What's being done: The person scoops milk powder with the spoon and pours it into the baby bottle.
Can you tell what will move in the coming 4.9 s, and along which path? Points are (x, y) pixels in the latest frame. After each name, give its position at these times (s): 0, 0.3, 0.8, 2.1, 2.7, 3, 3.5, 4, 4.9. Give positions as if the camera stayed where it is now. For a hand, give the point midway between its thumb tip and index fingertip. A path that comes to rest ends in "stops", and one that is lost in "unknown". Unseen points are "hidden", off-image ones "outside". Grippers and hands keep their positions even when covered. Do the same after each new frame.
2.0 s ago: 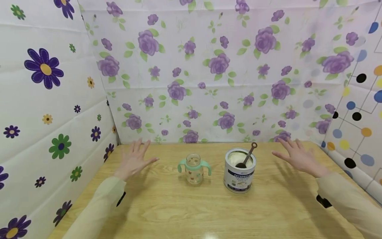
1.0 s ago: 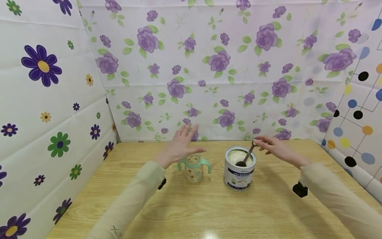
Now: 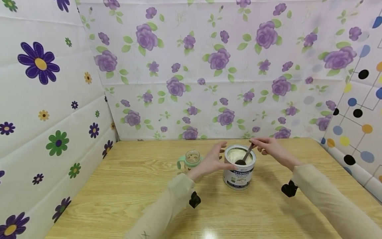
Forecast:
dark brown spoon: (247, 154) (247, 154) (247, 154) (245, 150) (248, 141) (245, 142) (240, 149) (242, 150) (249, 143)
right hand: (247, 140) (246, 141) (247, 141) (243, 140) (248, 132) (245, 135) (239, 141) (242, 140) (251, 134)

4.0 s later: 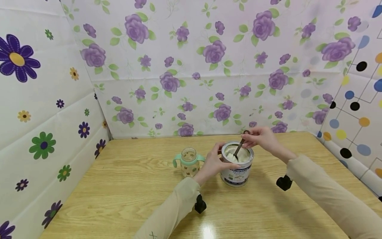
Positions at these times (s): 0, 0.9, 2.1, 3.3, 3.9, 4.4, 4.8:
dark brown spoon: (239, 147) (246, 140) (246, 139) (249, 135) (243, 132) (232, 129) (220, 130)
left hand: (230, 153) (230, 153) (230, 153) (222, 142) (202, 134) (188, 140) (185, 148)
right hand: (239, 137) (248, 130) (250, 128) (254, 125) (250, 121) (237, 119) (225, 120)

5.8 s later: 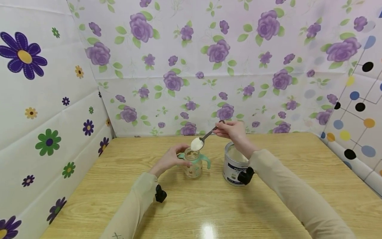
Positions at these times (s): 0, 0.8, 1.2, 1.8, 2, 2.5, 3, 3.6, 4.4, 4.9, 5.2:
dark brown spoon: (208, 135) (203, 138) (201, 140) (200, 144) (200, 145) (201, 147) (202, 145) (203, 139) (221, 130) (235, 129) (241, 131)
left hand: (190, 154) (191, 155) (190, 155) (190, 155) (190, 156) (190, 155) (190, 155) (191, 156) (189, 147) (200, 141) (211, 142)
right hand: (214, 124) (207, 128) (204, 130) (203, 133) (202, 135) (206, 140) (205, 137) (210, 128) (227, 120) (241, 120) (247, 122)

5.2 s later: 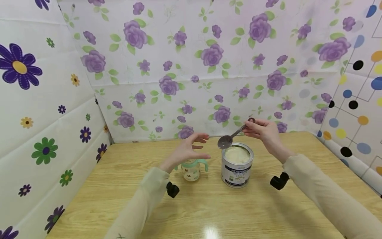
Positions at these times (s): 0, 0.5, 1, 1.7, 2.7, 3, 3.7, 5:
dark brown spoon: (236, 133) (244, 135) (246, 138) (243, 142) (235, 152) (236, 152) (242, 148) (247, 144)
left hand: (206, 145) (220, 148) (224, 152) (229, 154) stops
right hand: (242, 123) (250, 125) (251, 128) (245, 133) (235, 142) (237, 143) (246, 137) (252, 134)

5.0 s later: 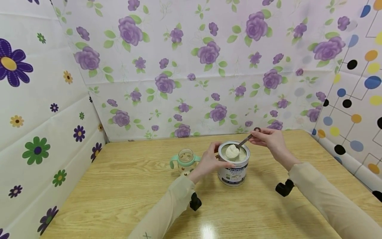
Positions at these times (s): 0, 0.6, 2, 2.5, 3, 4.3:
dark brown spoon: (244, 142) (244, 140) (220, 129) (206, 133) (199, 137) (195, 141)
left hand: (226, 153) (224, 151) (189, 140) (183, 150) (183, 155) (184, 156)
right hand: (248, 133) (250, 130) (226, 120) (212, 124) (205, 128) (198, 131)

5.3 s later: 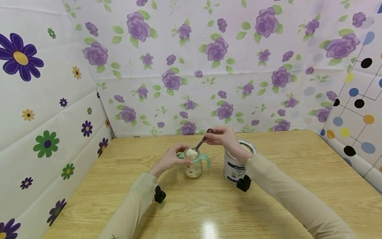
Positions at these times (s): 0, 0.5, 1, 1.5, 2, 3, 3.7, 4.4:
dark brown spoon: (200, 143) (201, 146) (201, 145) (200, 144) (201, 142) (212, 133) (235, 127) (251, 132)
left hand: (190, 154) (190, 154) (190, 154) (190, 154) (190, 154) (189, 151) (195, 139) (219, 142)
right hand: (203, 134) (204, 137) (205, 137) (205, 137) (206, 133) (220, 124) (242, 118) (258, 123)

